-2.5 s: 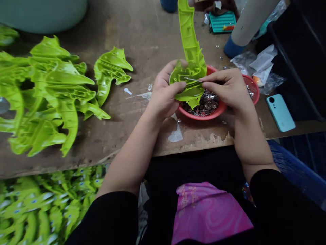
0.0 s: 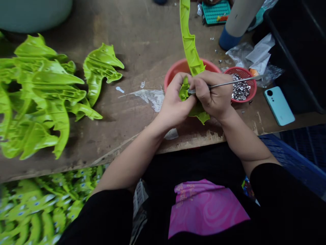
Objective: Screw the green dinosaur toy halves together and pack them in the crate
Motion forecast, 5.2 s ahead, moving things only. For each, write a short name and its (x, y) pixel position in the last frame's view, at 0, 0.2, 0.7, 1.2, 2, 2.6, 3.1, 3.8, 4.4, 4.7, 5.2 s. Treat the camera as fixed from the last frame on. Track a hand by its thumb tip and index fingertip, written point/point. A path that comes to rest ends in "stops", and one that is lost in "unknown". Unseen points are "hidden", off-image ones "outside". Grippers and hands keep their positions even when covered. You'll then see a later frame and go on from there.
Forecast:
green dinosaur toy half: (195, 76) (195, 76) (232, 155) (246, 185) (252, 211) hidden hidden hidden hidden hidden hidden
green dinosaur toy half: (101, 66) (101, 66) (101, 66) (137, 67) (169, 19) (159, 55) (170, 63) (178, 67) stops
clear-handled screwdriver: (222, 84) (224, 85) hidden hidden (230, 60) (200, 95) (212, 73) (211, 73) (210, 75) (211, 81) (223, 77)
left hand: (205, 93)/(189, 88) (201, 89)/(189, 86) (202, 110)/(208, 109) (145, 81)/(133, 66) (158, 44)/(152, 8) (174, 50)/(177, 33) (177, 77)/(167, 50) (187, 75)/(181, 59) unknown
right hand: (187, 79)/(185, 92) (200, 75)/(187, 83) unknown

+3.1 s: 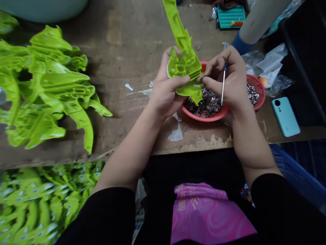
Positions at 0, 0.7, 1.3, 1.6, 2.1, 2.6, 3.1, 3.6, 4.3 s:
green dinosaur toy half: (185, 67) (192, 72) (193, 73) (193, 73) (194, 74) (193, 70) (200, 76) (205, 78) (200, 83)
clear-handled screwdriver: (224, 80) (224, 80) (223, 82) (223, 88) (236, 86) (254, 91) (263, 87) (263, 89) (227, 77)
left hand: (190, 81)/(182, 53) (199, 79)/(194, 63) unknown
right hand: (191, 76)/(217, 70) (194, 75)/(214, 73) (196, 70)/(216, 76) (195, 71)/(216, 80) (221, 70)/(233, 80) (240, 91)/(251, 88) (241, 89)/(257, 83) (231, 76)/(253, 76) (212, 73)/(222, 75)

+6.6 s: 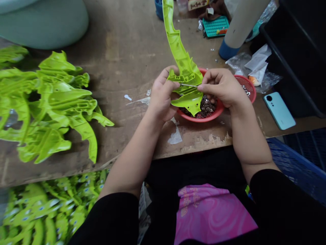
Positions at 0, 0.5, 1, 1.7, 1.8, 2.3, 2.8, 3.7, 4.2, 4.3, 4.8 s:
green dinosaur toy half: (186, 80) (189, 84) (191, 87) (199, 115) (199, 115) (200, 115) (193, 86) (188, 81) (187, 81) (189, 81) (190, 81)
clear-handled screwdriver: (193, 85) (193, 89) (198, 83) (189, 93) (189, 93) (180, 99) (201, 86) (193, 85) stops
left hand: (182, 81)/(175, 74) (187, 87)/(179, 77) (186, 87)/(180, 78) (194, 100)/(196, 94) (193, 101)/(195, 96) (193, 102)/(199, 93) (184, 85)/(183, 76) (185, 85)/(175, 73) (186, 84)/(176, 71) (188, 86)/(178, 72) (192, 90)/(180, 76)
right hand: (192, 89)/(204, 88) (190, 94)/(206, 88) (193, 81)/(201, 81) (189, 94)/(183, 95) (190, 96)/(186, 98) (186, 94)/(183, 97) (203, 71)/(203, 86) (189, 77)/(209, 85) (188, 82)/(205, 85) (188, 82)/(208, 85) (188, 82)/(210, 83)

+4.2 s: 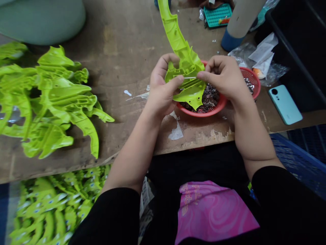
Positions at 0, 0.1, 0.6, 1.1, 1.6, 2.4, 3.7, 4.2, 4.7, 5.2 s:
green dinosaur toy half: (187, 73) (189, 74) (191, 73) (189, 72) (194, 76) (196, 79) (200, 83) (280, 139) (262, 172) (252, 190)
green dinosaur toy half: (69, 97) (69, 97) (69, 97) (69, 97) (69, 97) (69, 97) (69, 97) (69, 97) (74, 99) (249, 161)
clear-handled screwdriver: (193, 78) (192, 79) (192, 78) (193, 76) (194, 81) (254, 66) hidden hidden hidden (293, 175)
left hand: (186, 76)/(176, 63) (188, 78)/(178, 64) (192, 82)/(179, 68) (189, 79)/(180, 65) (199, 84)/(188, 70) (200, 86)/(189, 70) (197, 85)/(188, 79) (196, 125)/(201, 107) (116, 102)/(93, 96) (240, 189)/(244, 187)
right hand: (188, 74)/(207, 77) (188, 74)/(209, 77) (188, 74)/(212, 75) (192, 69)/(215, 71) (191, 77)/(212, 73) (223, 56)/(201, 78) unknown

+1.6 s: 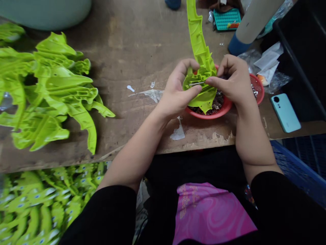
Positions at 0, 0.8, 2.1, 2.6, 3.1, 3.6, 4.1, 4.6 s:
green dinosaur toy half: (202, 78) (204, 81) (207, 85) (281, 146) (260, 178) (248, 195) (248, 195) hidden
green dinosaur toy half: (69, 91) (69, 91) (69, 91) (69, 91) (74, 90) (253, 165) (184, 37) (172, 55)
clear-handled screwdriver: (201, 82) (266, 73) hidden hidden hidden (296, 183) (240, 120) (212, 89)
left hand: (207, 86)/(196, 71) (208, 88)/(198, 71) (205, 87)/(195, 80) (203, 127)/(209, 109) (119, 98)/(94, 88) (241, 194)/(244, 192) (182, 53)/(184, 35) (168, 58)/(180, 51)
right hand: (199, 78)/(219, 76) (237, 61)/(209, 80) unknown

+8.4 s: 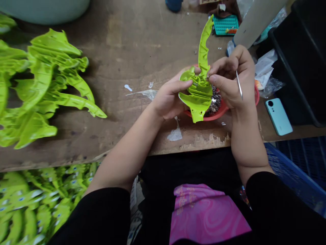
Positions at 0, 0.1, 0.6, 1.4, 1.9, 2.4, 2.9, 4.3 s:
green dinosaur toy half: (197, 88) (197, 89) (198, 90) (196, 103) (196, 106) (193, 79) (194, 78) (200, 85)
clear-handled screwdriver: (236, 73) (236, 74) (238, 71) (231, 78) (221, 81) (207, 82) (198, 83) (261, 64)
left hand: (194, 80)/(199, 74) (194, 81)/(200, 73) (190, 78)/(201, 72) (191, 93)/(204, 87) (190, 93)/(196, 94) (192, 80)/(185, 65) (198, 79)/(187, 69) (205, 92)/(195, 76)
right hand: (206, 75)/(228, 70) (205, 77)/(228, 71) (209, 73)/(230, 72) (201, 87)/(222, 90) (198, 88)/(208, 94) (205, 70)/(206, 74) (197, 86)/(207, 85) (198, 70)/(204, 74)

